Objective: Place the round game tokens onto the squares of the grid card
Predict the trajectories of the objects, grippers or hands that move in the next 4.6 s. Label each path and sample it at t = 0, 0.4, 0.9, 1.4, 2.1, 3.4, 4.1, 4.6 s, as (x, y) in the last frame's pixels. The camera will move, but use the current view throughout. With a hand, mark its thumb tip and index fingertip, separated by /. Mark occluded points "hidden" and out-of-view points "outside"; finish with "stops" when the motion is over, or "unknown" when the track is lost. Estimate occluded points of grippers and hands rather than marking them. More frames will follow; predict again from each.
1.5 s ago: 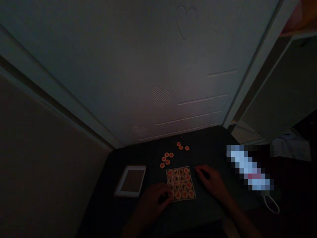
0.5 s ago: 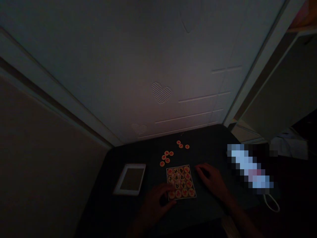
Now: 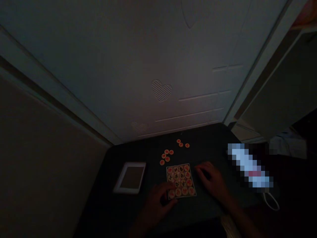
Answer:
left hand: (174, 201)/(175, 188) (174, 202)/(175, 189) (172, 203)/(173, 191) (176, 202)/(177, 187) (177, 199)/(179, 188) (164, 187)/(166, 182) (161, 166)/(162, 163) (163, 163)/(162, 161)
right hand: (199, 173)/(195, 171) (190, 200)/(182, 189) (189, 199)/(182, 193) (190, 198)/(182, 190) (190, 197)/(183, 192) (192, 192)/(186, 186) (201, 169)/(198, 165) (203, 167)/(199, 165)

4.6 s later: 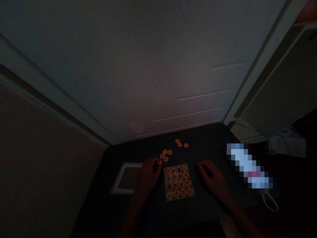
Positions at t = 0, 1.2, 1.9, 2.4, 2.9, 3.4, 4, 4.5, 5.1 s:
round orange game token: (159, 163) (165, 178) (169, 183) (169, 185) (169, 186) stops
left hand: (161, 164)/(160, 162) (165, 182)/(165, 177) (167, 190)/(171, 183) (167, 191)/(171, 184) (167, 189)/(173, 184) (169, 189)/(173, 184) (165, 188)/(168, 183) (164, 189)/(166, 186) (164, 191)/(167, 188)
right hand: (201, 168)/(198, 165) (202, 167)/(198, 165) (202, 167)/(198, 165) (201, 167)/(198, 165) (201, 167)/(198, 165) (201, 167)/(198, 165) (201, 167)/(198, 165) (180, 147)/(178, 146) (171, 156)/(170, 155)

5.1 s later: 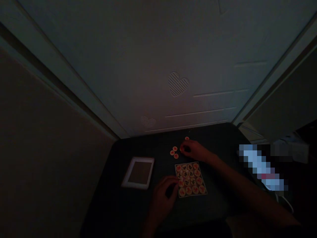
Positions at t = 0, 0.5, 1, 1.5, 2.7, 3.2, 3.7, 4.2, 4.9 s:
round orange game token: (181, 149) (190, 165) stops
right hand: (183, 152)/(181, 152) (191, 169)/(189, 167) (192, 171)/(190, 169) (190, 169)/(189, 168) (192, 168)/(190, 165) (196, 166)/(193, 164) (193, 170)/(190, 168) (192, 171)/(190, 169) (197, 146)/(197, 143)

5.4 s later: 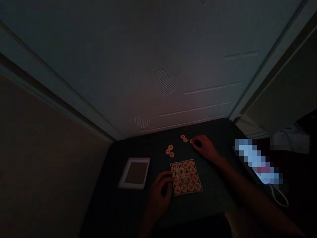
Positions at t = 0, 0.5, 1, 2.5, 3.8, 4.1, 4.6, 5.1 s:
round orange game token: (192, 141) (192, 142) (193, 143) (191, 163) (176, 172) stops
left hand: (170, 183)/(174, 182) (170, 183)/(174, 182) (169, 183)/(174, 182) (170, 183)/(175, 182) (170, 183)/(175, 181) (170, 183)/(175, 181) (170, 183)/(175, 181) (167, 185)/(176, 175)
right hand: (193, 144)/(191, 142) (193, 145)/(192, 142) (193, 145)/(192, 144) (193, 168)/(191, 163) (176, 178)/(177, 174) (176, 177)/(176, 175) (175, 176)/(174, 174) (185, 167)/(179, 166)

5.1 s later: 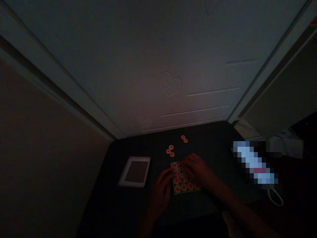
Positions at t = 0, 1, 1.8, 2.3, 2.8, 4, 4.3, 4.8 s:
round orange game token: (186, 140) (186, 140) (187, 140) (186, 143) (184, 143) (181, 155) (180, 160) (181, 162)
left hand: (167, 184)/(176, 174) (167, 178)/(172, 173) (187, 143)/(191, 140) (186, 146)/(189, 144) (186, 145)/(185, 143) (183, 156)/(183, 154) (183, 160)/(182, 159) (184, 164)/(184, 164)
right hand: (185, 167)/(180, 166) (201, 156)/(196, 153) (211, 164)/(206, 161) stops

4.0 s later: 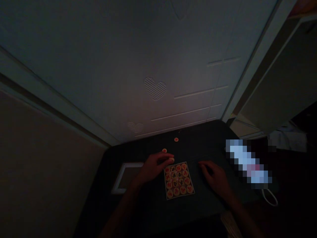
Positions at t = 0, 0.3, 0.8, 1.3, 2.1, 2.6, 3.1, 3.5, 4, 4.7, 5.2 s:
round orange game token: (171, 159) (172, 164) (173, 166) (173, 166) (173, 167) stops
left hand: (172, 161)/(174, 158) (174, 165)/(173, 163) (175, 168)/(176, 168) (175, 167)/(176, 166) (176, 169)/(176, 167) (178, 171)/(178, 165) (179, 171)/(179, 165) (179, 172)/(179, 165) (179, 171)/(179, 165) (178, 174)/(177, 165) (176, 170)/(175, 163)

